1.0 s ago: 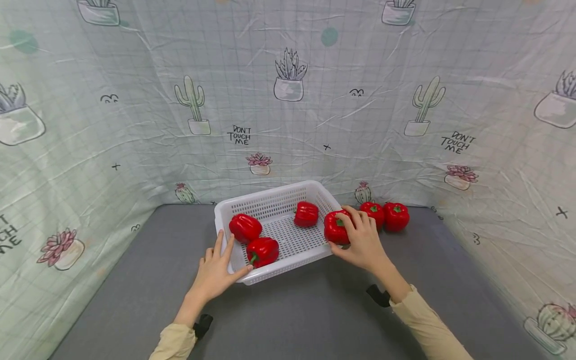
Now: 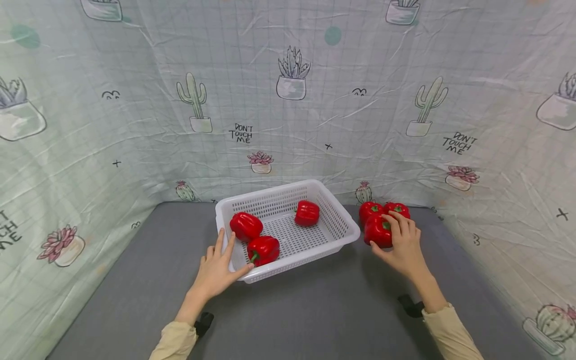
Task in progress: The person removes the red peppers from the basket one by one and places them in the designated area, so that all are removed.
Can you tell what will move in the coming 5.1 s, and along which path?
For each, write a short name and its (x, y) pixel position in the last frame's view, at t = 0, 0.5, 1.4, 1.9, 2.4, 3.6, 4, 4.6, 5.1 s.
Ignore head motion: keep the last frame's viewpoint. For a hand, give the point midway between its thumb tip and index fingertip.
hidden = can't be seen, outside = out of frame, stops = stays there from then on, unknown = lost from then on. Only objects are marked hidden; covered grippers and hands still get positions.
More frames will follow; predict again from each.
right hand: (377, 232) (379, 231) (374, 233) (373, 235) (373, 234) (369, 232) (357, 222) (333, 207) (314, 189)

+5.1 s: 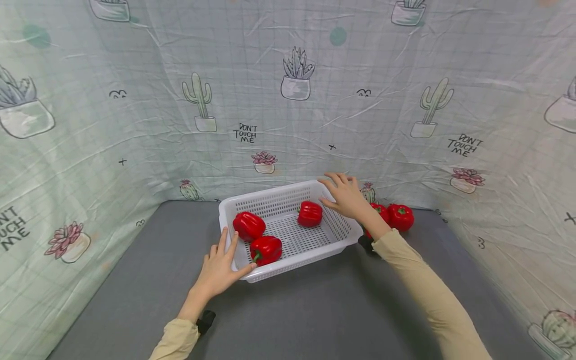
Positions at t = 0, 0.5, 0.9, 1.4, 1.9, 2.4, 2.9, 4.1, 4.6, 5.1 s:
right hand: (318, 190) (299, 185) (293, 190) (294, 203) (295, 213) (297, 215) (295, 214) (298, 209) (302, 214) (306, 221)

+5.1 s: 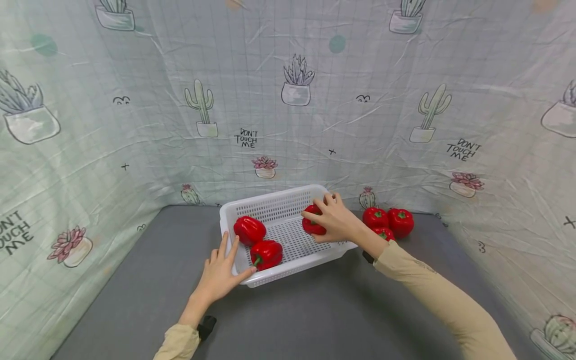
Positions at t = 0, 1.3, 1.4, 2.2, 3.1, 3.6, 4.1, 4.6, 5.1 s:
red bell pepper: (315, 220) (358, 234) (363, 236) (397, 246) (415, 247) (416, 244) (414, 244) stops
right hand: (306, 225) (349, 236) (353, 236) (387, 243) (406, 243) (407, 240) (405, 240) (404, 241) (405, 245)

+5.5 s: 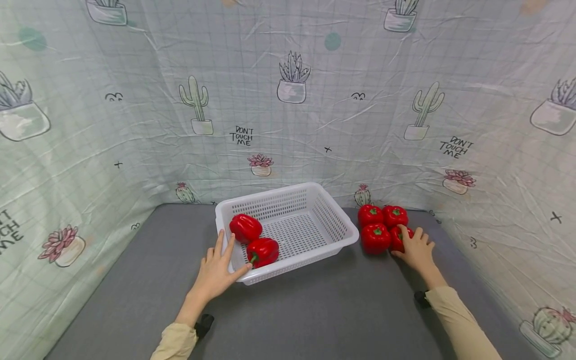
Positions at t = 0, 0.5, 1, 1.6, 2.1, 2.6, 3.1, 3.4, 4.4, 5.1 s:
right hand: (396, 240) (396, 239) (398, 239) (383, 234) (360, 233) (326, 237) (294, 233) (279, 223) (248, 224) (246, 232)

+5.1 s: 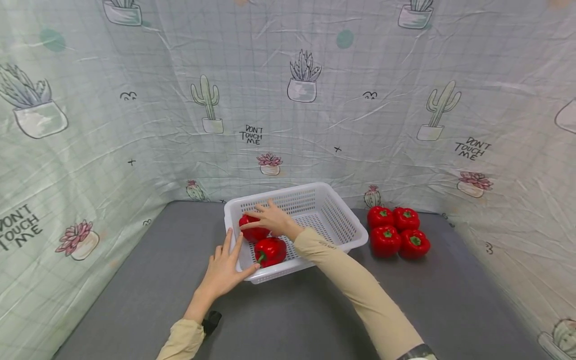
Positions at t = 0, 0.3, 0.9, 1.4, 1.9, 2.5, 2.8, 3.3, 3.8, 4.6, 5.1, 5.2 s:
red bell pepper: (255, 227) (262, 227) (267, 226) (270, 222) (277, 215) (288, 213) (295, 212) (306, 217) (320, 225) (351, 240) (373, 255) (376, 257)
right hand: (254, 231) (257, 230) (263, 229) (267, 226) (272, 221) (283, 222) (290, 221) (302, 221) (319, 229) (349, 241) (367, 254) (370, 256)

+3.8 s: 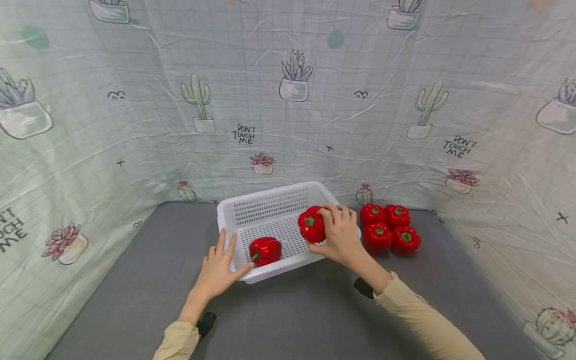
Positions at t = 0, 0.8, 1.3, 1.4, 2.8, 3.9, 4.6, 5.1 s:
red bell pepper: (313, 224) (344, 238) (366, 253) (369, 254) (381, 259) stops
right hand: (312, 228) (342, 238) (360, 251) (363, 253) (375, 260) (376, 262) (374, 262) (368, 256)

